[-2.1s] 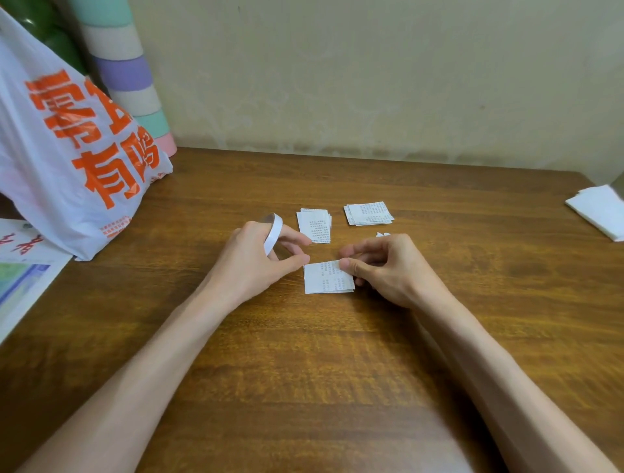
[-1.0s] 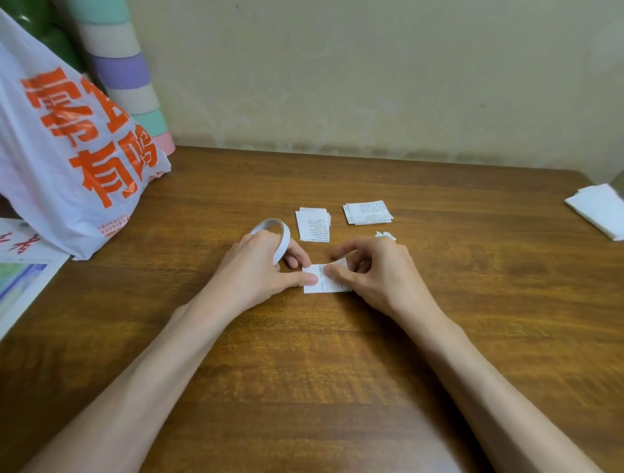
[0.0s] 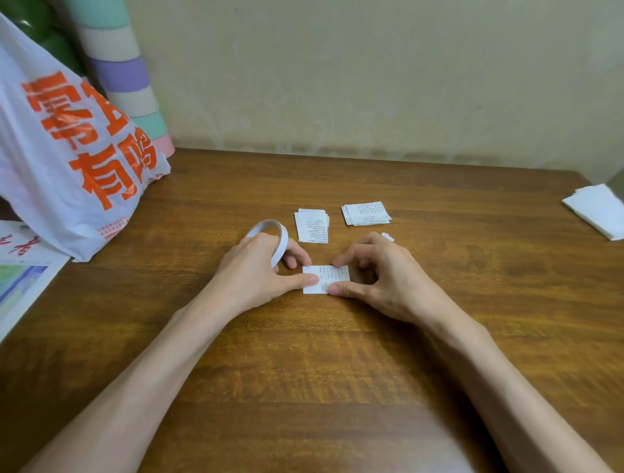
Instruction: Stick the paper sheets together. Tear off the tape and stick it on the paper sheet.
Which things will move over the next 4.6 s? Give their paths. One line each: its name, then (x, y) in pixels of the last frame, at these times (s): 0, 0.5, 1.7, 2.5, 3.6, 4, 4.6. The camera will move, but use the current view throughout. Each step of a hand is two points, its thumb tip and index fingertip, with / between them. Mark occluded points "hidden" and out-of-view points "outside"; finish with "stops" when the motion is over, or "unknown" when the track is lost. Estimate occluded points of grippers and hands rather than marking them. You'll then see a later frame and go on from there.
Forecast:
white tape roll: (268, 241) (274, 242) (267, 236) (260, 232) (265, 227) stops
stuck-together printed paper slips: (326, 279) (318, 459) hidden hidden hidden hidden hidden
small printed paper slip: (312, 227) (312, 227) (312, 227) (311, 227) (322, 239) (325, 243) (333, 237)
left hand: (319, 275)/(311, 260) (318, 267)/(316, 263) (304, 249)/(307, 243) (300, 238)/(301, 228) (310, 232)/(310, 232) (310, 231)/(307, 236) (300, 227)/(300, 228)
right hand: (328, 292)/(333, 267) (327, 274)/(339, 268) (318, 276)/(319, 250) (313, 229)/(317, 214) (338, 232)/(339, 234) (337, 237)/(336, 241) (347, 228)/(344, 231)

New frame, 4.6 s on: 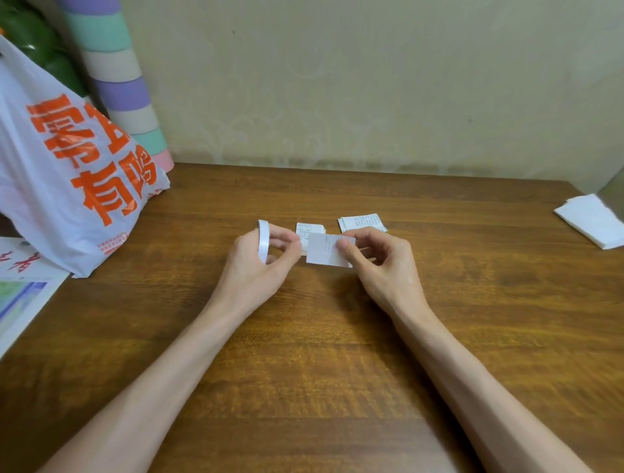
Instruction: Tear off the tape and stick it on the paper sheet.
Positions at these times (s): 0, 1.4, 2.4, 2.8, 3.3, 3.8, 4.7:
white tape roll: (263, 241) (299, 233) (297, 234) (295, 237) (292, 233) (291, 232) (292, 247)
small printed paper slip: (330, 250) (314, 251) stops
left hand: (297, 241)/(297, 242) (317, 244)/(312, 274) (311, 242)/(316, 266) (307, 246)/(305, 270) (305, 243)/(317, 262) (305, 240)/(315, 253) (306, 251)/(307, 274)
right hand: (343, 241)/(340, 244) (323, 243)/(327, 220) (319, 249)/(326, 233) (320, 248)/(327, 237) (318, 247)/(320, 227) (323, 241)/(327, 223) (316, 255)/(318, 259)

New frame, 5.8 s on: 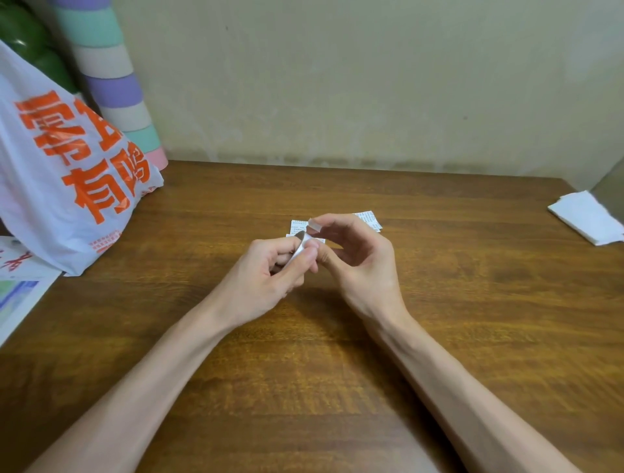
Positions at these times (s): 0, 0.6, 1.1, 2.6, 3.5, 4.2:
white tape roll: (298, 248) (280, 247) (260, 249) (216, 244) (238, 243) (247, 246)
small piece of tape: (314, 226) (332, 216) (332, 220) (295, 231) (308, 230) (319, 235)
left hand: (314, 247)/(313, 273) (301, 244)/(290, 279) (287, 240)/(308, 264) (288, 228)/(288, 230) (297, 237)/(305, 232) (303, 249)/(317, 237)
right hand: (313, 243)/(316, 228) (331, 228)/(332, 217) (333, 229)/(331, 224) (309, 261)/(294, 231) (317, 242)/(317, 240) (324, 244)/(321, 240)

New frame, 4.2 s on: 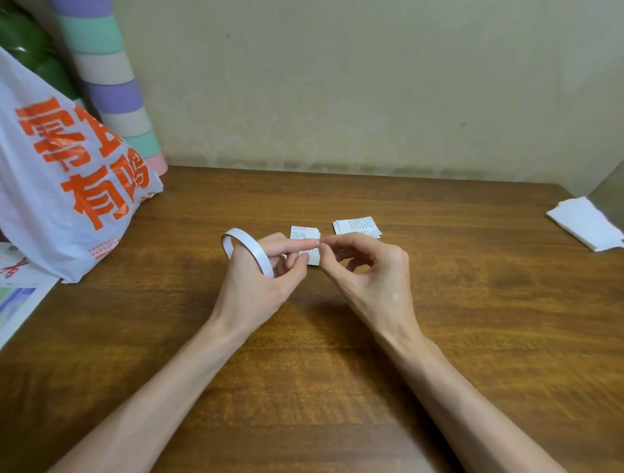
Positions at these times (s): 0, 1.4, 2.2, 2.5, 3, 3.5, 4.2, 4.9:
left hand: (303, 255)/(317, 244) (306, 258)/(319, 244) (307, 259)/(321, 242) (307, 259)/(321, 242) (307, 258)/(321, 241) (305, 256)/(321, 241) (305, 246)/(304, 251) (299, 252)/(311, 245)

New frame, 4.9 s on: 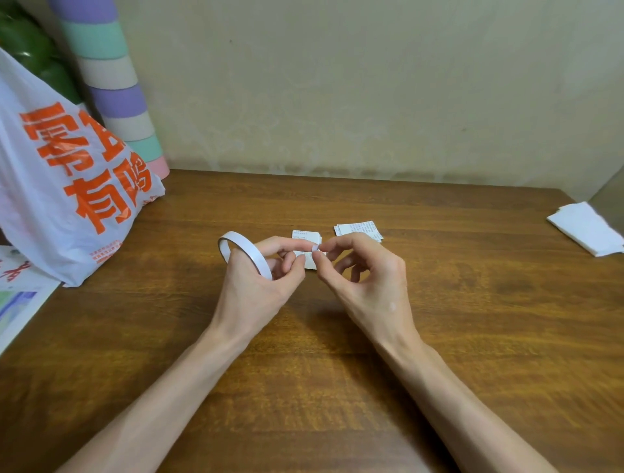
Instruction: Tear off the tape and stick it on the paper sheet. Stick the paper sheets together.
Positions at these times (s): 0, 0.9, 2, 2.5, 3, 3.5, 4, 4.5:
right hand: (318, 257)/(325, 254) (324, 258)/(324, 255) (323, 258)/(322, 256) (324, 256)/(328, 253) (325, 261)/(330, 260) (335, 252)/(338, 256) (340, 253)/(340, 258) (350, 251)/(350, 257)

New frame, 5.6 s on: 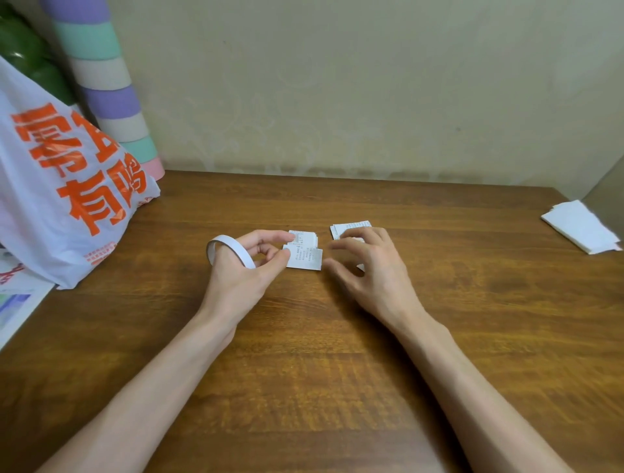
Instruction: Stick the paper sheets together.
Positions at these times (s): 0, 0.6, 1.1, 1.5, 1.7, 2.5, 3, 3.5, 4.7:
white tape roll: (230, 254) (221, 259) (235, 261) (233, 257) (238, 257) (242, 256) (243, 257) (230, 257) (244, 264)
small printed paper slip: (303, 257) (302, 253) (311, 266) (311, 294) stops
small piece of tape: (293, 237) (272, 226) (286, 219) (292, 245) (299, 251) (312, 253) (315, 251) (311, 273) (311, 287)
left hand: (287, 249)/(294, 237) (278, 235)/(271, 218) (296, 260)/(286, 216) (284, 257)/(293, 247) (286, 257)/(300, 255) (293, 256)/(307, 253) (294, 256)/(310, 248) (280, 257)/(292, 242) (306, 302)/(307, 275)
right hand: (327, 262)/(329, 248) (316, 253)/(315, 252) (320, 254)/(322, 251) (317, 286)/(334, 286) (316, 289)/(333, 277) (323, 256)/(316, 261) (325, 248)/(323, 259) (321, 265)/(320, 279) (316, 263)/(316, 294)

